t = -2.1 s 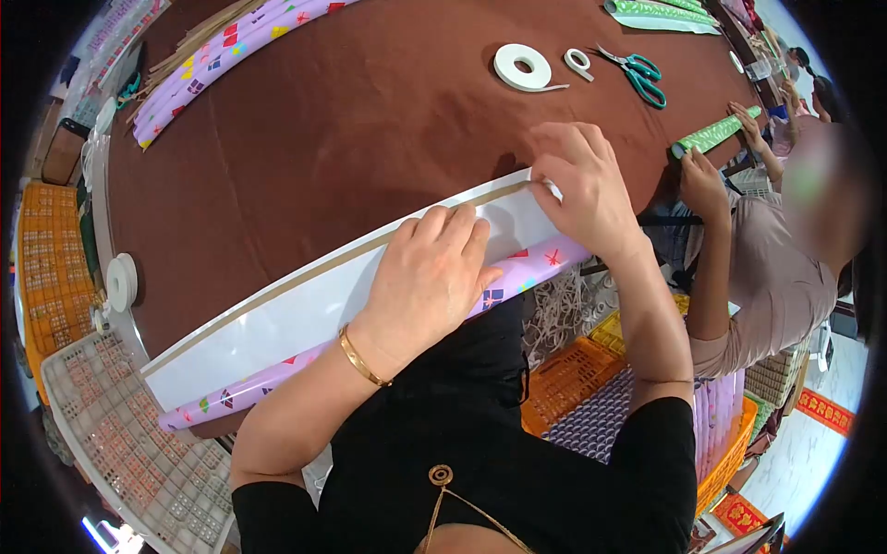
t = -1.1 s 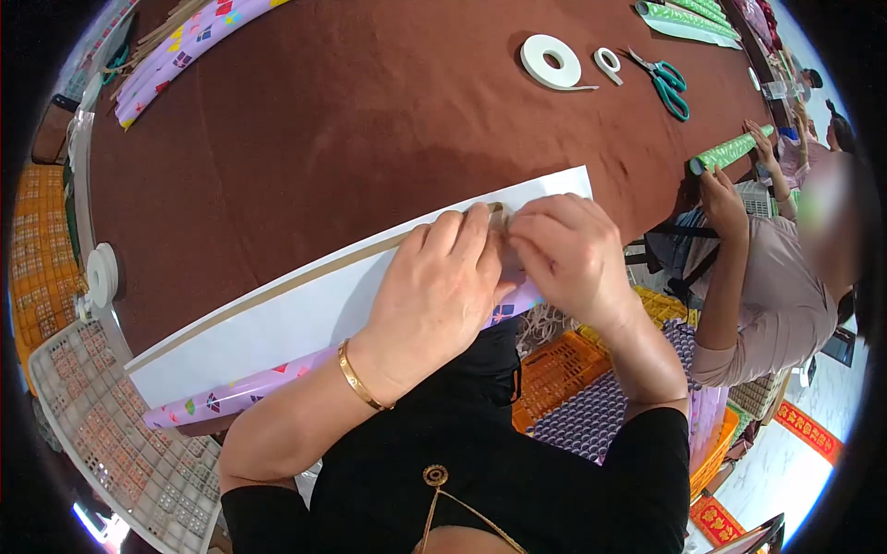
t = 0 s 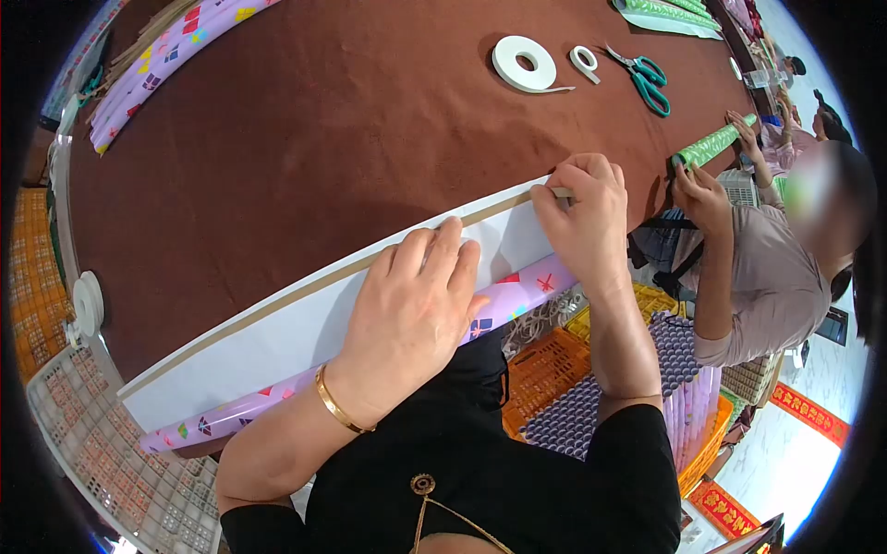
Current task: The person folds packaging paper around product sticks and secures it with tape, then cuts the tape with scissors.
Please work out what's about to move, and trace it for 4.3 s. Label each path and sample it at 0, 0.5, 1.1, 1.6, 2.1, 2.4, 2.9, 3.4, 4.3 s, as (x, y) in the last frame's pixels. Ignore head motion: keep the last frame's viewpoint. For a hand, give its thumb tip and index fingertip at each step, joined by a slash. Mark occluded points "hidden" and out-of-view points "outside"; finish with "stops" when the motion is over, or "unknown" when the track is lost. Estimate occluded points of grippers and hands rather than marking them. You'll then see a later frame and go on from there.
long brown paper strip: (340, 274) (332, 278) (296, 291) (283, 296) (252, 302) (238, 321) (216, 332) stops
left hand: (476, 303)/(472, 248) (477, 301)/(476, 251) (472, 300)/(465, 256) (481, 304)/(462, 269) (391, 358)/(360, 308) (268, 400)/(214, 351) (201, 417)/(157, 387) (164, 418)/(133, 398) (123, 396)/(104, 385)
right hand: (546, 190)/(555, 185) (601, 169)/(607, 163) (550, 218)/(544, 193) (501, 258)/(485, 227) (500, 247)/(496, 211) (497, 248)/(498, 207) (521, 235)/(507, 202) (528, 224)/(520, 192) (534, 234)/(512, 194)

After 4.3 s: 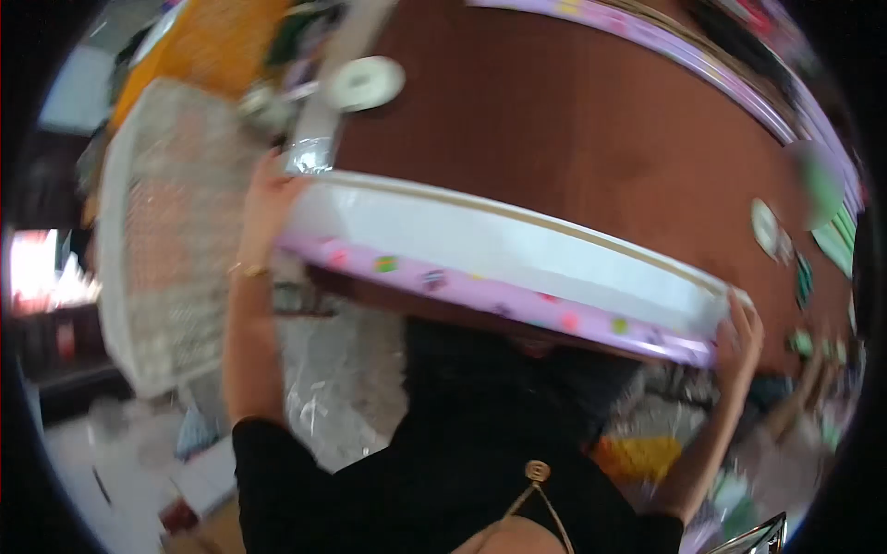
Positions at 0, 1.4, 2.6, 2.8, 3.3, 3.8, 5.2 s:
purple gift-print wrapping paper roll: (510, 277) (548, 277) (522, 282) (524, 279) (546, 275) (546, 282) (544, 266)
long brown paper strip: (534, 219) (605, 226) (569, 218) (551, 214) (601, 223) (631, 239) (553, 215)
left hand: (302, 179)/(281, 153) (305, 169)/(305, 169) (300, 179)/(294, 170) (282, 180)/(271, 163) (511, 306)/(518, 223) (517, 309)/(517, 218) (487, 299)/(487, 273)
right hand: (727, 325)/(731, 294) (760, 290)/(757, 291) (756, 290)/(756, 293) (756, 290)/(761, 290) (701, 289)/(723, 246) (666, 340)/(692, 272) (701, 345)/(706, 318)

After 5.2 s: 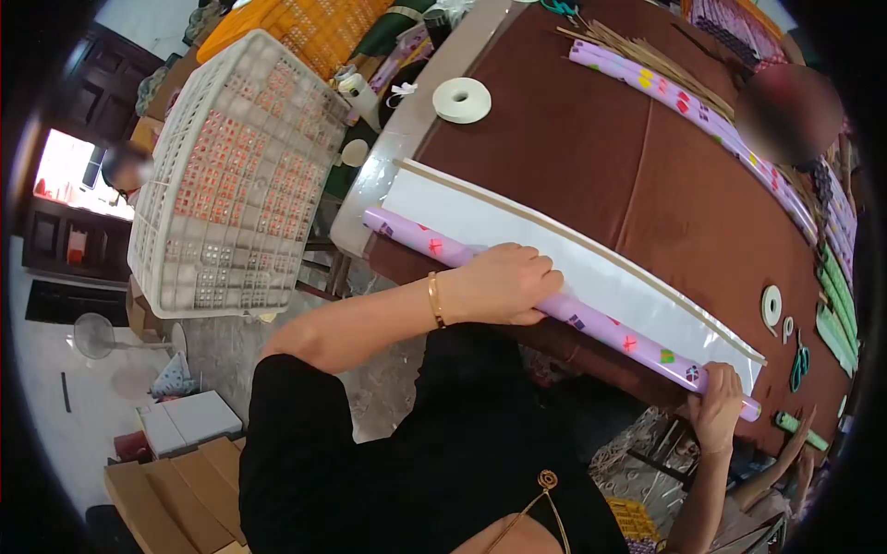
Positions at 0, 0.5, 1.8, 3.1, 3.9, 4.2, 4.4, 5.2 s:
purple gift-print wrapping paper roll: (571, 305) (580, 252) (656, 274) (659, 212) (623, 320) (656, 335) (656, 334) (664, 325)
long brown paper strip: (603, 252) (593, 238) hidden hidden (622, 262) stops
left hand: (532, 311)/(539, 287) (564, 280)/(560, 262) (619, 263)/(621, 249) (662, 228)/(651, 224) (597, 341)/(607, 317) (612, 332)/(625, 303) (608, 330)/(622, 301) (612, 312)/(629, 291)
right hand: (698, 393)/(706, 369) (774, 334)/(780, 333) (732, 347)/(747, 340) (752, 301)/(763, 305) (651, 370)/(677, 352) (662, 363)/(685, 349) (662, 359)/(687, 347) (796, 369)/(791, 375)

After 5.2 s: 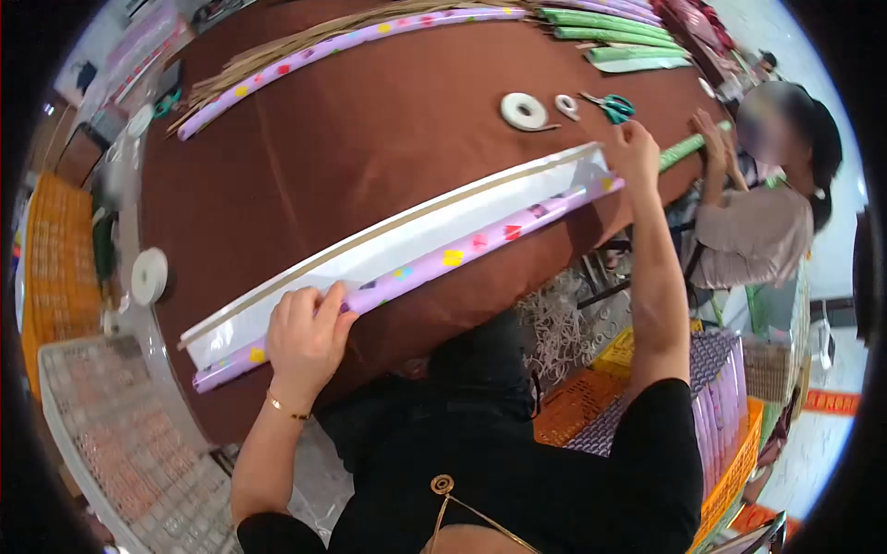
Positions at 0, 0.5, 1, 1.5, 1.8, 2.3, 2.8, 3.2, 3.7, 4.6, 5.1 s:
purple gift-print wrapping paper roll: (409, 266) (347, 302) (341, 291) (399, 266) (422, 251) (431, 244) (430, 243) (431, 243) (373, 272) (349, 306) (353, 313)
long brown paper strip: (384, 227) (384, 227) (384, 227) (384, 227) (384, 227) (384, 227) (395, 218) (399, 219) (377, 252) stops
left hand: (352, 313)/(343, 286) (353, 320)/(333, 294) (337, 314)/(318, 301) (343, 313)/(331, 286) (341, 306)/(327, 277) (354, 293)/(348, 265) (354, 291)/(349, 264) (354, 289)/(348, 264) (349, 299)/(339, 274) (366, 326)/(344, 311) (344, 340)/(329, 315)
right hand: (616, 124)/(619, 131) (478, 239)/(478, 231) (462, 212)/(466, 211) (456, 240)/(457, 220) (483, 227)/(486, 207) (540, 180)/(536, 155) (602, 143)/(603, 145) (604, 142)/(605, 147) (488, 234)/(481, 210) (470, 255)/(473, 227) (462, 262)/(459, 229)

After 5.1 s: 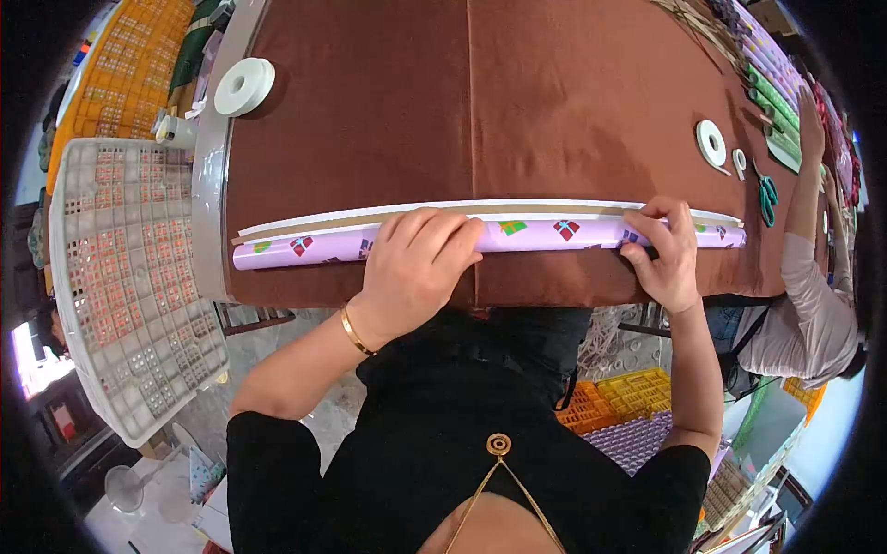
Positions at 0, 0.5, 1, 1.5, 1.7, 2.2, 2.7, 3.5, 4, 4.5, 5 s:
purple gift-print wrapping paper roll: (496, 234) (494, 228) (499, 186) (544, 175) (553, 185) (566, 204) (576, 205) (565, 216) (562, 221) (573, 211) (576, 231)
left hand: (471, 258)/(479, 225) (467, 251)/(477, 216) (482, 206)/(480, 161) (500, 203)/(479, 209) (522, 210)/(498, 207) (541, 233)/(513, 214) (531, 245)/(500, 225) (541, 268)/(540, 217) (534, 261)/(535, 219) (547, 249)/(524, 236) (551, 270)/(524, 252)
right hand: (621, 245)/(636, 215) (620, 233)/(643, 218) (639, 136)/(642, 125) (624, 188)/(620, 170) (581, 175)/(582, 150) (593, 198)/(599, 151) (573, 205)/(585, 159) (554, 222)/(569, 190) (557, 224)/(569, 189) (568, 227)/(570, 182) (615, 212)/(617, 175)

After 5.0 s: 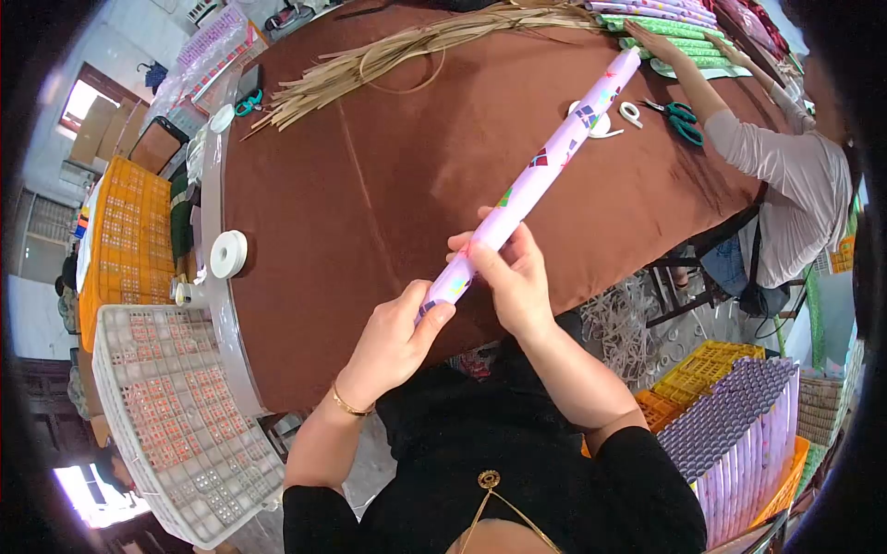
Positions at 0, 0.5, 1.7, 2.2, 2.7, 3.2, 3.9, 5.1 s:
purple gift-print wrapping paper roll: (460, 270) (460, 282) (463, 307) (466, 337) (463, 339) (451, 343) (451, 336) (447, 333)
left hand: (450, 308)/(434, 304) (443, 324)/(431, 316) (415, 377)/(415, 371) (406, 409)/(407, 404) (409, 409)/(410, 396) (408, 397)/(412, 387) (416, 390)/(410, 372) (413, 380)/(415, 370)
right hand: (478, 240)/(478, 210) (501, 220)/(495, 193) (563, 161)/(550, 144) (621, 119)/(602, 112) (634, 119)/(599, 108) (599, 150)/(588, 121) (589, 183)/(577, 141) (577, 177)/(577, 147)

